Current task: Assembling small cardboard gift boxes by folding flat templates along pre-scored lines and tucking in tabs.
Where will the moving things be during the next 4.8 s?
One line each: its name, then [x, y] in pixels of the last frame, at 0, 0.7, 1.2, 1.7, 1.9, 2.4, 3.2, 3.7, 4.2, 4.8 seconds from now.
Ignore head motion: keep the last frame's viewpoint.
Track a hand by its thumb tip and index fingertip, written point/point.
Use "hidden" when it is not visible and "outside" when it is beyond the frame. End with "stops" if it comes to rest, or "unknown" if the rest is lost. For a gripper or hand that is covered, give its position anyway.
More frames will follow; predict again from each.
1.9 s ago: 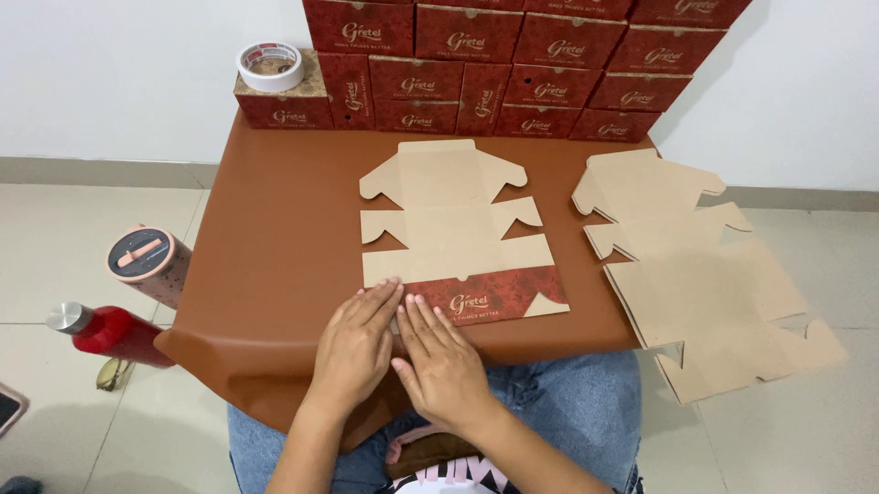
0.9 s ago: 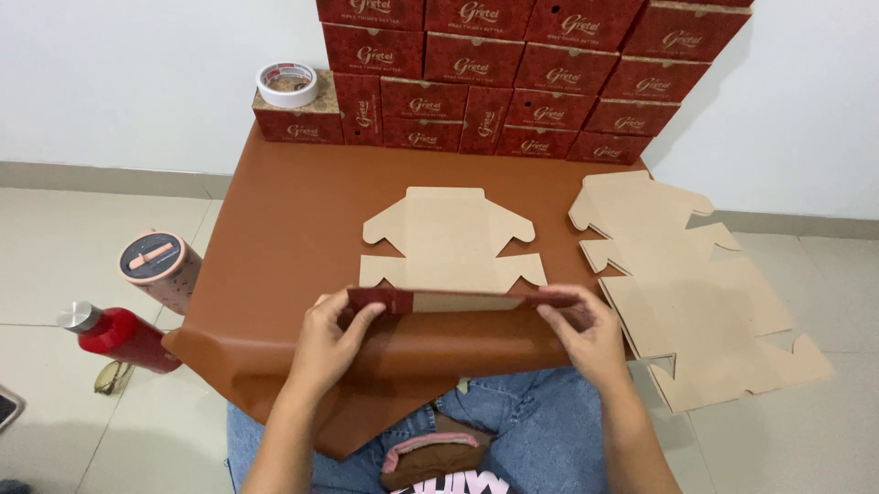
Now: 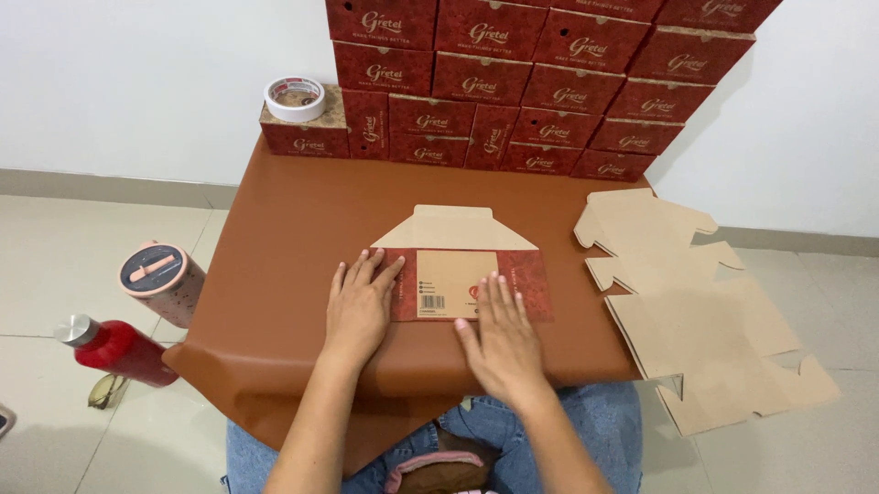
red and tan cardboard box template: [456, 272] [455, 273] [458, 255] [456, 323] [454, 307] [449, 288] [446, 288] [446, 290] [450, 295] [454, 293]
left hand: [390, 282]/[402, 263] [390, 284]/[391, 258] [394, 263]/[377, 220] [367, 353]/[395, 324] [394, 330]/[405, 316] [398, 285]/[393, 258] [389, 282]/[396, 268] [416, 292]/[421, 220] [415, 287]/[411, 247] [415, 288]/[405, 251]
right hand: [459, 321]/[482, 284] [502, 284]/[521, 250] [517, 254]/[525, 214] [552, 343]/[500, 328] [549, 338]/[512, 322] [505, 285]/[496, 257] [481, 294]/[496, 264] [468, 275]/[467, 227] [440, 274]/[424, 239] [521, 276]/[525, 243]

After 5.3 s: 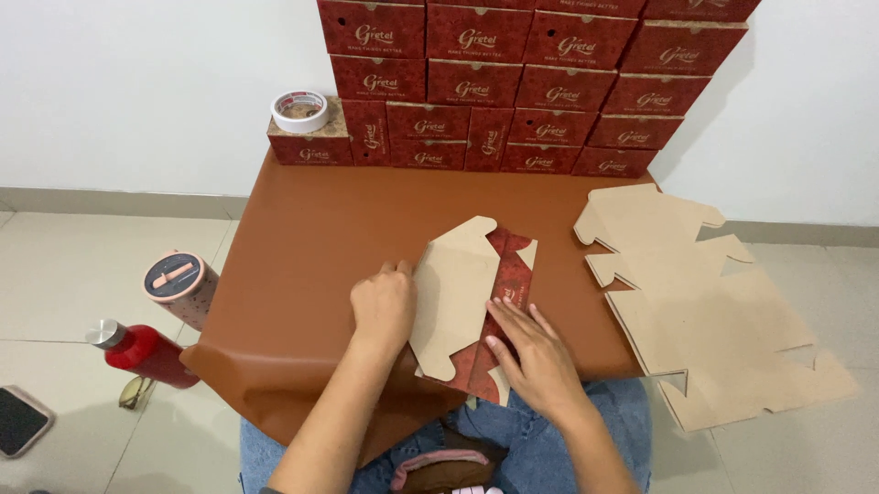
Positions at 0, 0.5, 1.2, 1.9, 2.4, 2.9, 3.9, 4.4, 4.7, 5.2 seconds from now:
red and tan cardboard box template: [474, 307] [432, 305] [411, 294] [444, 303] [451, 300] [465, 304] stops
left hand: [397, 280]/[399, 281] [315, 275]/[309, 277] [315, 286]/[301, 261] [437, 301]/[415, 255] [471, 329]/[436, 287] [420, 306]/[398, 264] [412, 271]/[407, 242] [384, 339]/[386, 298] [433, 380]/[386, 308] [386, 327]/[376, 294]
right hand: [490, 339]/[490, 304] [477, 349]/[472, 321] [437, 359]/[423, 326] [465, 358]/[463, 325] [501, 361]/[494, 331] [551, 342]/[549, 318] [468, 346]/[460, 311] [470, 345]/[464, 309] [468, 346]/[463, 304] [528, 405]/[524, 354]

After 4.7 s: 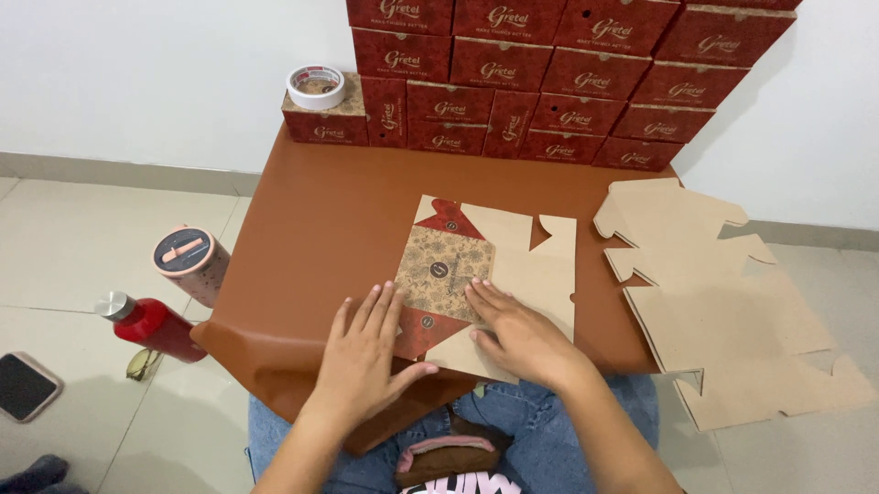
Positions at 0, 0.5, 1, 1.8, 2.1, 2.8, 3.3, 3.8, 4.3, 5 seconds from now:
red and tan cardboard box template: [481, 285] [476, 289] [443, 273] [439, 271] [440, 261] [444, 261] [444, 269] [448, 270] [439, 262] [441, 254]
left hand: [439, 367]/[394, 291] [394, 311]/[385, 277] [339, 295]/[313, 264] [460, 390]/[474, 318] [429, 311]/[444, 299] [410, 284]/[444, 284] [389, 345]/[400, 314] [406, 304]/[405, 272] [362, 390]/[360, 319] [361, 316]/[367, 312]
right hand: [476, 334]/[472, 291] [534, 396]/[532, 345] [546, 333]/[552, 306] [550, 369]/[551, 341] [512, 334]/[517, 329] [458, 331]/[443, 310] [457, 359]/[451, 321] [428, 352]/[422, 316] [438, 337]/[429, 317] [415, 322]/[412, 315]

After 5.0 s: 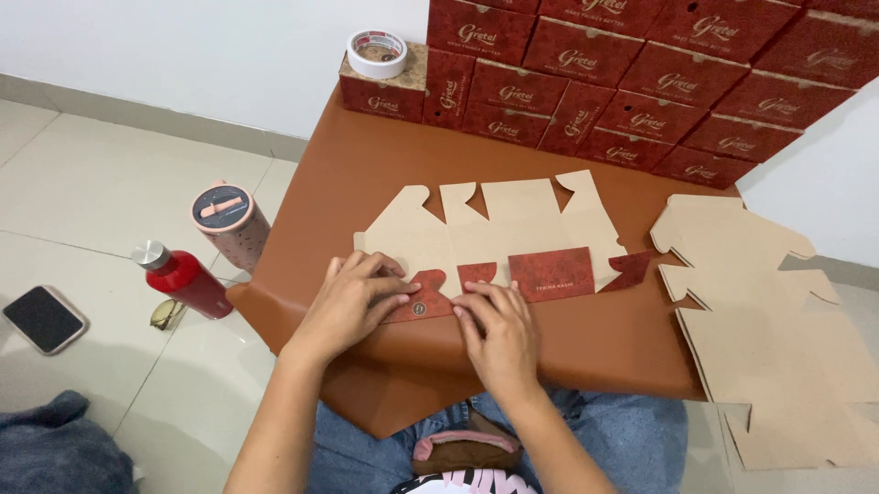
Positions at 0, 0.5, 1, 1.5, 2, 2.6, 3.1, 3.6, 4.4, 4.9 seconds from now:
red and tan cardboard box template: [494, 247] [497, 247] [420, 295] [475, 251] [465, 261] [464, 259] [471, 271] [469, 272] [467, 271] [473, 256]
left hand: [404, 300]/[410, 297] [368, 304]/[410, 290] [236, 303]/[264, 287] [440, 353]/[456, 296] [500, 330]/[508, 300] [500, 326]/[518, 299] [498, 346]/[509, 306] [468, 299]/[494, 278] [460, 294]/[491, 289] [414, 295]/[423, 281]
right hand: [457, 313]/[455, 306] [380, 331]/[377, 311] [476, 437]/[466, 429] [632, 355]/[608, 312] [588, 312]/[580, 300] [539, 341]/[531, 310] [592, 324]/[587, 304] [539, 346]/[539, 316] [491, 333]/[482, 307] [484, 327]/[487, 297]

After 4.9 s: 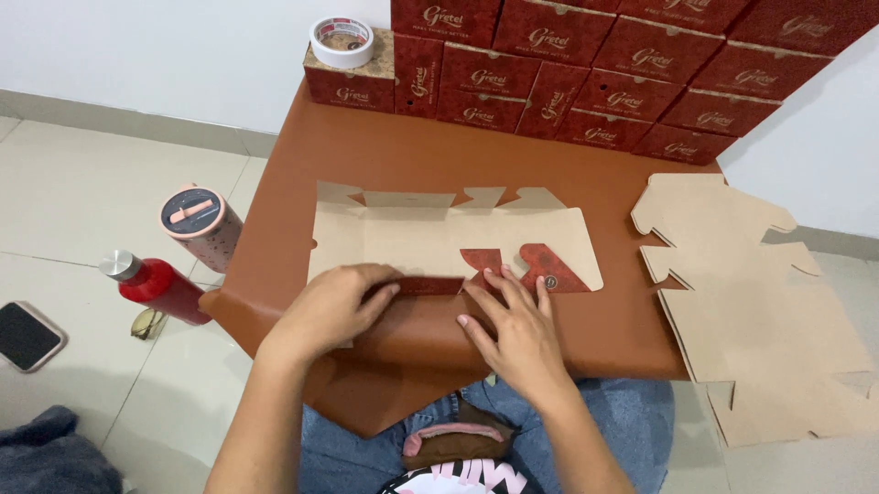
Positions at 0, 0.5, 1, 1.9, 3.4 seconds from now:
red and tan cardboard box template: [446, 250] [447, 244] [473, 243] [480, 245] [452, 254]
left hand: [386, 294]/[396, 279] [377, 267]/[391, 257] [297, 322]/[330, 283] [342, 296]/[374, 286] [416, 346]/[414, 316]
right hand: [461, 321]/[464, 291] [428, 325]/[419, 294] [419, 315]/[401, 288] [401, 345]/[379, 305] [579, 307]/[587, 267]

